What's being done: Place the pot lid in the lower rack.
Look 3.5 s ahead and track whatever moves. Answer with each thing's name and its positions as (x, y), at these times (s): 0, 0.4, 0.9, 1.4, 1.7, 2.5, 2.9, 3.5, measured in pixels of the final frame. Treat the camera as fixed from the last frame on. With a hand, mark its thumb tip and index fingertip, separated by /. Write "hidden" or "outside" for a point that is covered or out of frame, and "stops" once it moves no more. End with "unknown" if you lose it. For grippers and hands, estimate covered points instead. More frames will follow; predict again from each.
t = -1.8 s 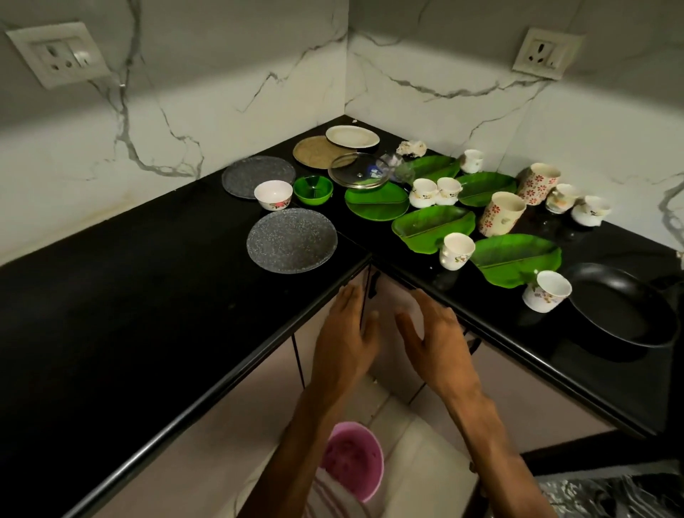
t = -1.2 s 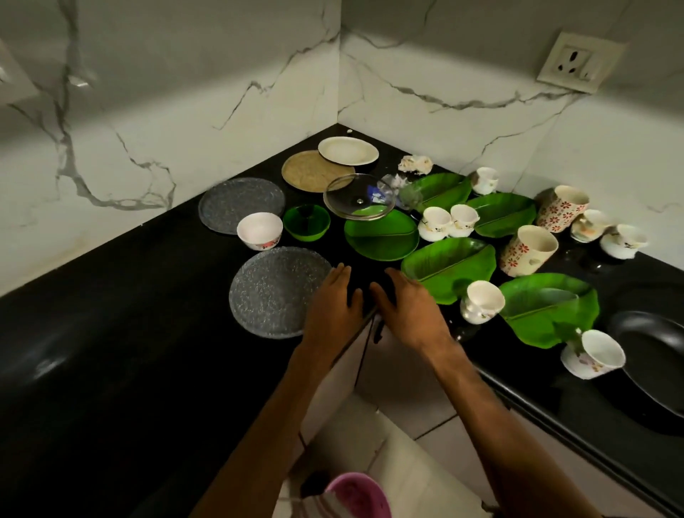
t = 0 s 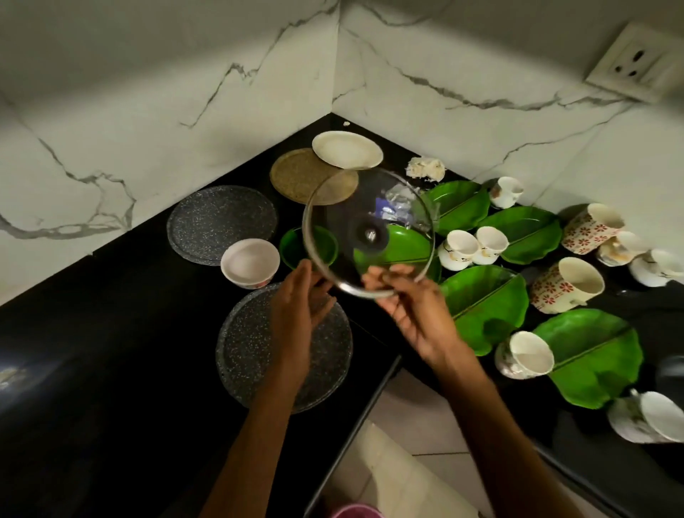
glass pot lid: (370, 233) (460, 481) outside outside outside hidden hidden outside
left hand: (310, 264)/(319, 259) (378, 427)/(391, 417) outside outside outside unknown
right hand: (381, 281)/(388, 270) (491, 508)/(468, 473) outside outside outside unknown

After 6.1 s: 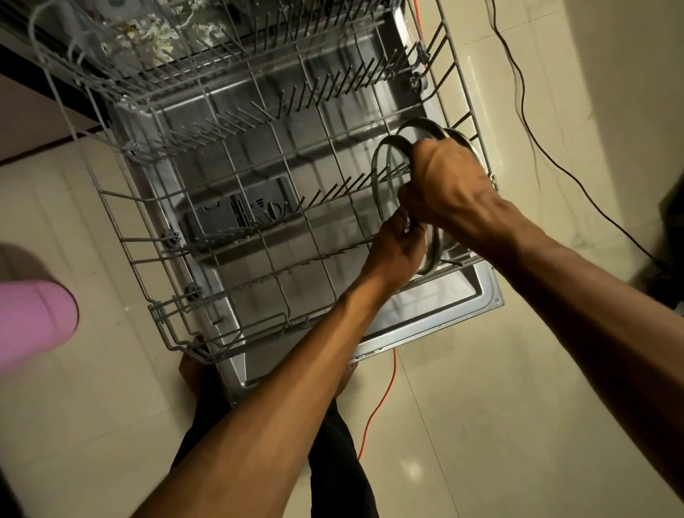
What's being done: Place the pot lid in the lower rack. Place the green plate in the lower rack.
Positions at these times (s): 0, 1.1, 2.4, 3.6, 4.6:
glass pot lid: (405, 203) (403, 196) (364, 200) (364, 200) hidden
left hand: (418, 227)/(422, 230) (431, 192)/(384, 120) (27, 346)/outside unknown
right hand: (406, 179)/(412, 175) (411, 237)/(416, 214) unknown

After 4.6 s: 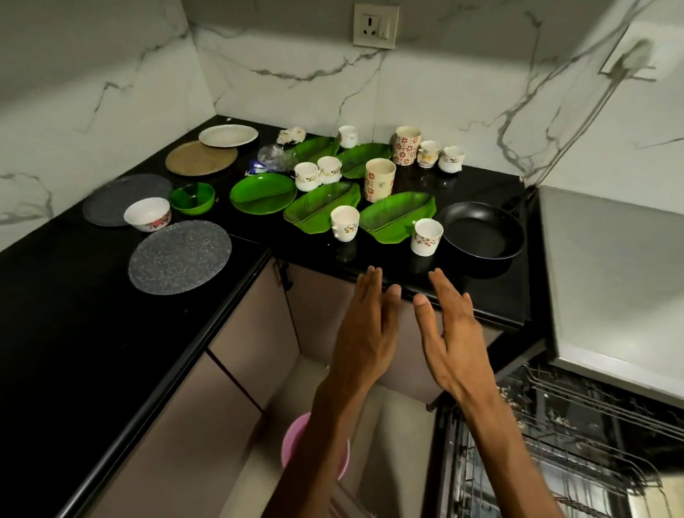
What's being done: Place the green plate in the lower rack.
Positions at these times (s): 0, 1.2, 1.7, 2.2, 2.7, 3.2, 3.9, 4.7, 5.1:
black frying pan: (480, 231) (480, 231) (488, 207) (486, 191) stops
white floral cup: (426, 237) (426, 237) (426, 237) (426, 237) (447, 212) (447, 200) (447, 200) (461, 212) (460, 211)
white patterned teacup: (344, 223) (344, 223) (344, 223) (344, 223) (345, 220) (369, 214) (460, 232) (464, 227) (464, 227)
left hand: (397, 291)/(376, 267) (432, 236)/(412, 230) (449, 230)/(429, 221) (449, 228)/(438, 210) (356, 231)/(340, 210) (387, 234)/(376, 207) (470, 250)/(459, 224) (372, 208)/(368, 195) (364, 236)/(361, 223)
right hand: (420, 298)/(428, 270) (458, 258)/(459, 242) (474, 243)/(463, 228) (456, 205)/(459, 199) (435, 217)/(451, 203) (434, 225)/(444, 215) (453, 212)/(458, 201) (457, 216)/(464, 216) (414, 237)/(416, 230)

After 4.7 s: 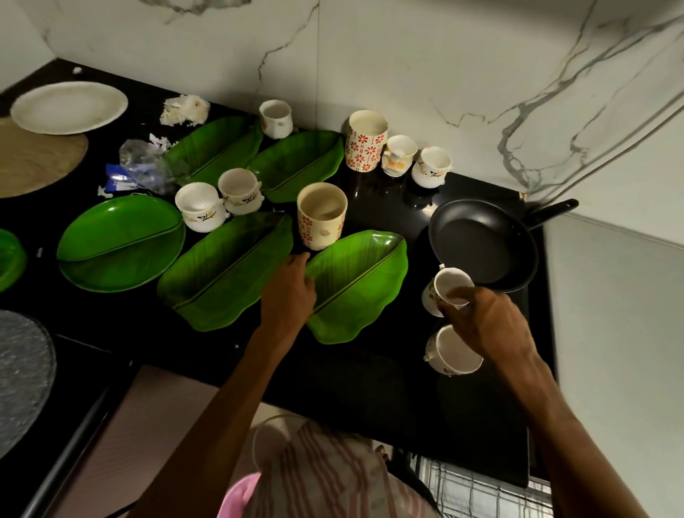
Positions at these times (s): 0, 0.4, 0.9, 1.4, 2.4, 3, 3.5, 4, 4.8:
green leaf-shaped plate: (353, 284) (344, 316) (333, 327) (333, 327) hidden hidden hidden hidden hidden
green leaf-shaped plate: (226, 269) (226, 269) (230, 268) (228, 276) (340, 330) (337, 326) stops
green leaf-shaped plate: (296, 164) (296, 164) (296, 164) (296, 164) (296, 164) (296, 164) (296, 164) (296, 162) (251, 127)
left hand: (311, 273)/(304, 246) (295, 331)/(292, 303) (187, 304)/(160, 292) (193, 315)/(178, 305) (286, 356)/(279, 333) (289, 357)/(281, 333) (268, 243)/(269, 246) (288, 195)/(284, 187) (242, 147)/(253, 151)
right hand: (442, 303)/(451, 294) (374, 345)/(378, 325) (355, 344)/(353, 325) (359, 346)/(352, 331) (381, 320)/(373, 313) (372, 312)/(384, 303) (374, 339)/(380, 312) (397, 357)/(400, 340) (396, 353)/(395, 340)

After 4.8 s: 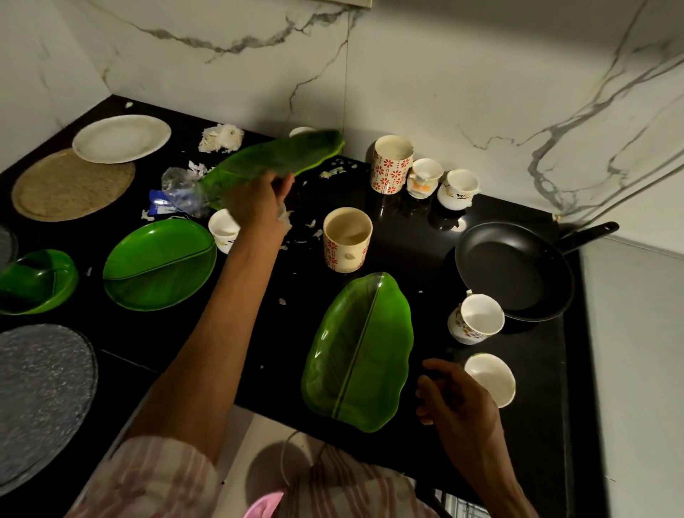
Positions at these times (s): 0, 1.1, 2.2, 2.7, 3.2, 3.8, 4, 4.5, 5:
green leaf-shaped plate: (281, 157) (364, 361) (346, 323) (346, 323) (346, 323) (346, 323) (346, 323) (346, 323) hidden
green leaf-shaped plate: (221, 184) (221, 184) (221, 184) (246, 163) (264, 145) (203, 77) (282, 142) (414, 326) (373, 356)
left hand: (272, 176)/(282, 180) (315, 367)/(309, 345) (278, 250)/(274, 249) (281, 192)/(261, 188) (251, 160)/(244, 151) (173, 71)/(176, 74) (259, 160)/(268, 161) (426, 407)/(418, 390) (329, 339)/(325, 318)
right hand: (421, 384)/(419, 369) (404, 347)/(399, 364) (397, 346)/(414, 364) (391, 360)/(393, 372) (407, 368)/(407, 376) (405, 353)/(402, 366) (399, 309)/(389, 300) (442, 322)/(430, 340) (407, 317)/(416, 313)

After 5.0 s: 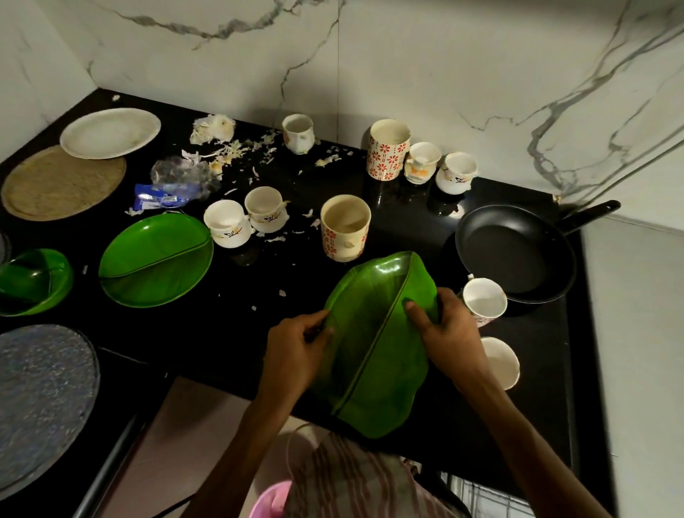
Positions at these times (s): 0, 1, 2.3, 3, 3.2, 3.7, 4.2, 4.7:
green leaf-shaped plate: hidden hidden (477, 439) outside outside outside outside outside
green leaf-shaped plate: hidden hidden (452, 419) outside outside outside outside outside
green leaf-shaped plate: hidden hidden (479, 481) outside outside outside hidden hidden
green leaf-shaped plate: (376, 342) (366, 338) (432, 456) outside outside outside outside outside
left hand: (331, 328)/(326, 307) (327, 325)/(317, 311) (408, 436)/(413, 413) outside outside outside outside outside
right hand: (409, 303)/(418, 299) (404, 320)/(413, 302) (485, 504)/(489, 420) outside outside outside unknown

